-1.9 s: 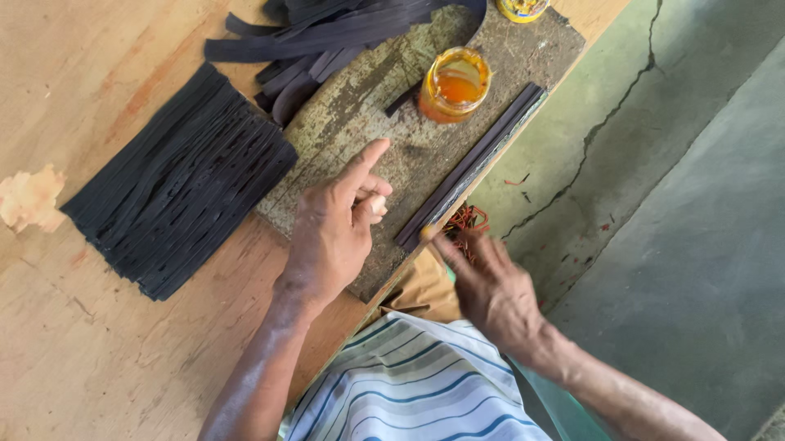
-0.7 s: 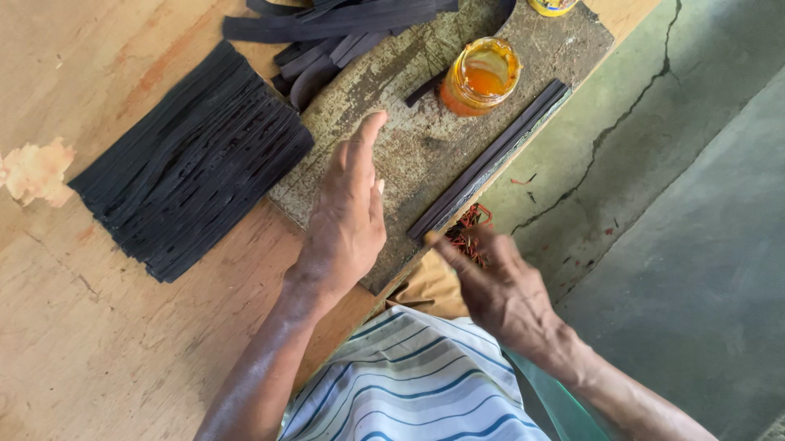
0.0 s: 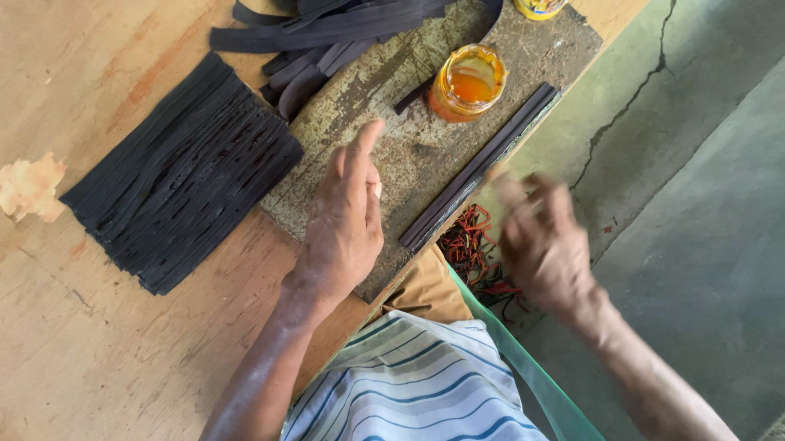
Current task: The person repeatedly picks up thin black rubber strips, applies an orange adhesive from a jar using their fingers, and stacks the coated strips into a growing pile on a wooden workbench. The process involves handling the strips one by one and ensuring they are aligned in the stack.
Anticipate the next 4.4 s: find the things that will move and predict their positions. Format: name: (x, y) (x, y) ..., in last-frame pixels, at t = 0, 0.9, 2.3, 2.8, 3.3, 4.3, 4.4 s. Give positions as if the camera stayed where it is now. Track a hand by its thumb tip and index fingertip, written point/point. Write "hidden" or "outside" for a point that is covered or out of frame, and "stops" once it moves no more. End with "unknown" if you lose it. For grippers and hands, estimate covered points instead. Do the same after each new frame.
black rubber strip: (482, 167) (485, 165) (503, 158) (490, 153) stops
left hand: (377, 185)/(377, 119) (369, 178)/(372, 138) (452, 229)/(415, 126) (441, 215)/(404, 135) (440, 217)/(407, 138) (441, 220)/(400, 136) (440, 221)/(400, 136)
right hand: (509, 229)/(490, 190) (433, 244)/(397, 184) (613, 88)/(693, 21) (574, 86)/(626, 41) (631, 72)/(676, 16) (525, 134)/(623, 29) (526, 133)/(623, 30)

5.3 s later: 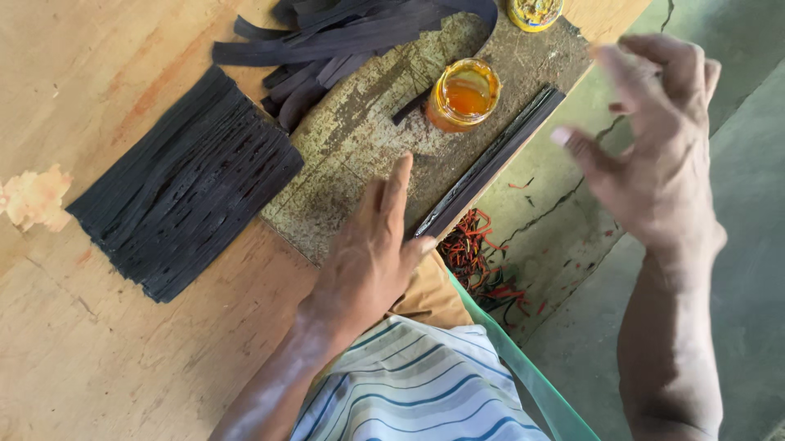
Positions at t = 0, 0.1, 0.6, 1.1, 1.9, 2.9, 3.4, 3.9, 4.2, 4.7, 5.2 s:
left hand: (432, 247)/(396, 156) (449, 246)/(405, 149) (459, 239)/(408, 147) (454, 230)/(405, 145) (458, 219)/(413, 137) (455, 214)/(410, 135) (448, 210)/(405, 135) (444, 206)/(400, 132) (439, 203)/(396, 135) stops
right hand: (559, 137)/(594, 58) (536, 170)/(548, 88) (491, 170)/(471, 112) (510, 170)/(487, 103) (536, 199)/(576, 92) (539, 204)/(575, 103) (503, 229)/(549, 120) (494, 226)/(542, 134) (475, 265)/(453, 219) (483, 273)/(465, 222) (477, 295)/(437, 252)

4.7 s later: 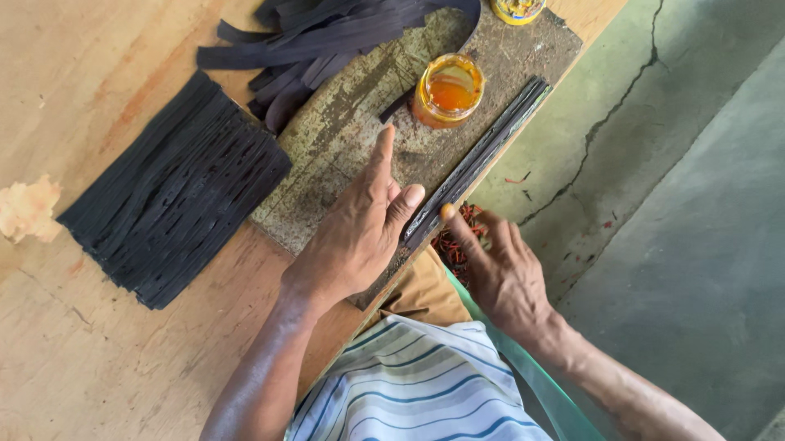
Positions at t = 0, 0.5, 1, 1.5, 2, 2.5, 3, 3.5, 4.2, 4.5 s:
black rubber strip: (477, 160) (477, 160) (477, 160) (477, 160) (477, 160) (477, 160) (477, 160) (466, 174) (340, 220) (229, 199)
left hand: (419, 191)/(379, 126) (421, 190)/(381, 126) (421, 189)/(383, 125) (419, 191)/(380, 127) (414, 190)/(376, 127) (411, 188)/(375, 125) (408, 185)/(377, 126) (407, 191)/(385, 141) (268, 287)/(252, 208) (160, 270)/(107, 219)
right hand: (473, 264)/(451, 213) (466, 285)/(423, 243) (463, 286)/(408, 256) (526, 179)/(535, 107) (512, 217)/(503, 157) (514, 238)/(466, 192) (570, 99)/(608, 43) (549, 107)/(586, 37) (389, 170)/(372, 38) (258, 128)/(207, 40)

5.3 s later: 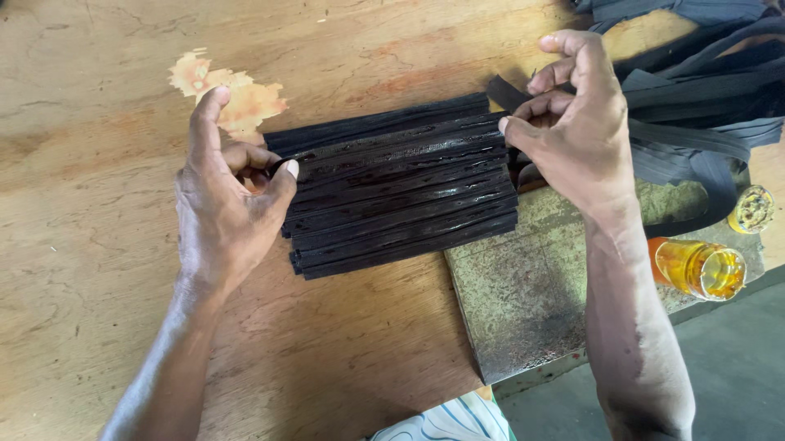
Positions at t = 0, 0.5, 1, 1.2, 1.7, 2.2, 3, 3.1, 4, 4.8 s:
black rubber strip: hidden hidden hidden hidden hidden (566, 215) (712, 379) (731, 367) (631, 307) (636, 306)
left hand: (291, 166)/(220, 90) (296, 166)/(223, 89) (284, 166)/(254, 89) (408, 198)/(406, 154) (547, 205)/(545, 181) (563, 225)/(601, 220) (722, 424)/(758, 389) (710, 415)/(739, 366) (616, 347)/(626, 312) (595, 348)/(600, 300)
right hand: (506, 121)/(548, 54) (494, 127)/(530, 53) (560, 104)/(571, 46) (672, 158)/(723, 104) (783, 329)/outside outside outside outside (721, 299)/outside (688, 309)/outside

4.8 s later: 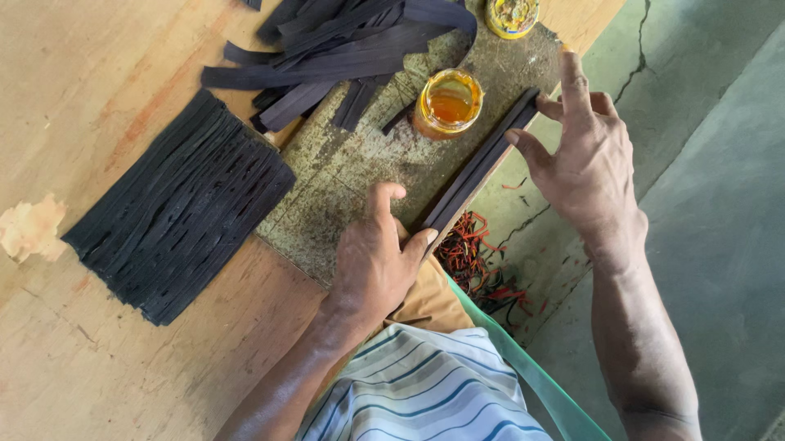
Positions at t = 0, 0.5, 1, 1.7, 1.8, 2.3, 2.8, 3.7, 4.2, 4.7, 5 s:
left hand: (433, 234)/(402, 191) (432, 236)/(400, 193) (433, 237)/(403, 196) (437, 240)/(437, 185) (437, 235)/(442, 183) (427, 224)/(428, 173) (426, 220)/(427, 171) (411, 208)/(414, 195) (416, 203)/(415, 202) stops
right hand: (511, 138)/(575, 48) (496, 155)/(574, 51) (495, 156)/(573, 54) (509, 164)/(517, 85) (493, 179)/(478, 107) (486, 155)/(452, 109) (517, 172)/(495, 118) (513, 200)/(551, 99) (514, 222)/(522, 155) (492, 207)/(543, 104) (476, 231)/(524, 137)

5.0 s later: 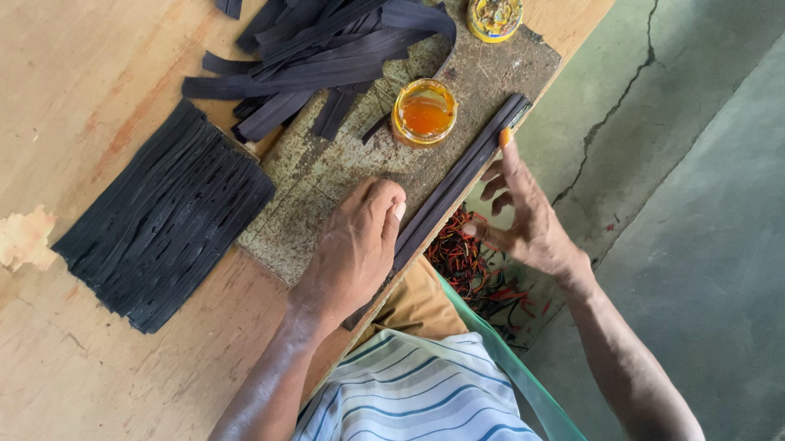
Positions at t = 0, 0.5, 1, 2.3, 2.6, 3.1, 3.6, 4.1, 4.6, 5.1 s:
black rubber strip: (460, 175) (460, 175) (460, 175) (460, 175) (460, 175) (460, 175) (460, 175) (460, 175) (466, 167) (539, 111)
left hand: (400, 207)/(399, 207) (400, 232)/(399, 200) (396, 233)/(397, 202) (382, 244)/(382, 227) (381, 245)/(383, 230) (385, 250)/(384, 234) (384, 248)/(381, 233) (352, 200)/(347, 180) (325, 197)/(304, 157) (319, 187)/(319, 165)
right hand: (464, 234)/(508, 138) (459, 269)/(455, 224) (471, 272)/(440, 221) (492, 259)/(454, 209) (488, 259)/(442, 222) (520, 191)/(491, 147) (534, 167)/(524, 103) (468, 245)/(445, 199) (412, 268)/(350, 218) (535, 245)/(521, 180)

